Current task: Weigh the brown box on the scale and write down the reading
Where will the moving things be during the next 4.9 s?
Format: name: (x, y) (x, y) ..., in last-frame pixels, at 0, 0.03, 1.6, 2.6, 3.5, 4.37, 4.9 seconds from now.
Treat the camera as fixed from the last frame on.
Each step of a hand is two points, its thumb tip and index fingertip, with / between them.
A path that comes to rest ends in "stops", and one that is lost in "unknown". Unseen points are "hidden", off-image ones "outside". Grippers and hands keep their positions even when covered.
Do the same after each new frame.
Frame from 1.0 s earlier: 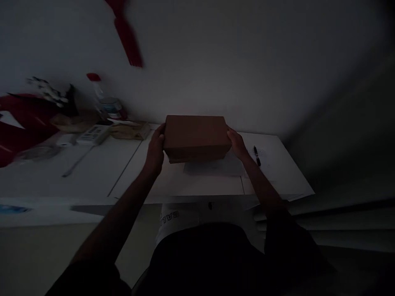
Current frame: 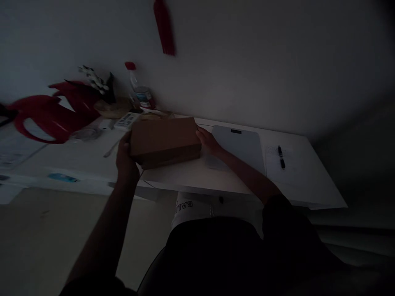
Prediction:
brown cardboard box: (165, 141) (164, 142) (199, 142) stops
black pen: (281, 157) (281, 157) hidden (290, 145) (290, 149) stops
right hand: (194, 130)/(189, 126) (194, 130)/(190, 126) (261, 135)/(259, 135) (286, 141)/(279, 139) (271, 146)/(274, 152) stops

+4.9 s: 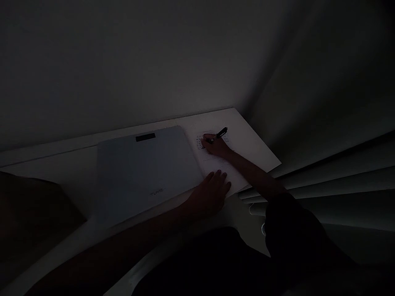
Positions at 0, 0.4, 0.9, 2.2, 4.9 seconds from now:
brown cardboard box: (32, 218) (32, 218) (32, 218) (32, 218) outside
black pen: (217, 137) (216, 136) (219, 142) (213, 147) (212, 147)
right hand: (201, 140)/(206, 146) (201, 140)/(207, 145) (211, 134)/(207, 131) (213, 137)/(207, 133) outside/(1, 183)

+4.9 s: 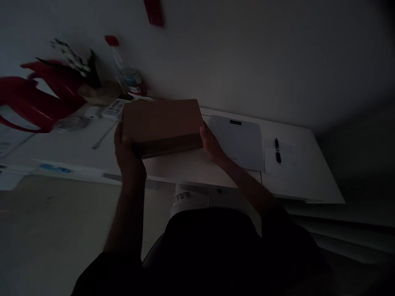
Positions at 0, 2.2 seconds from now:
brown cardboard box: (163, 127) (242, 132)
left hand: (131, 136)/(120, 122) (220, 131)/(215, 119)
right hand: (202, 126)/(196, 115) (277, 141)/(266, 133)

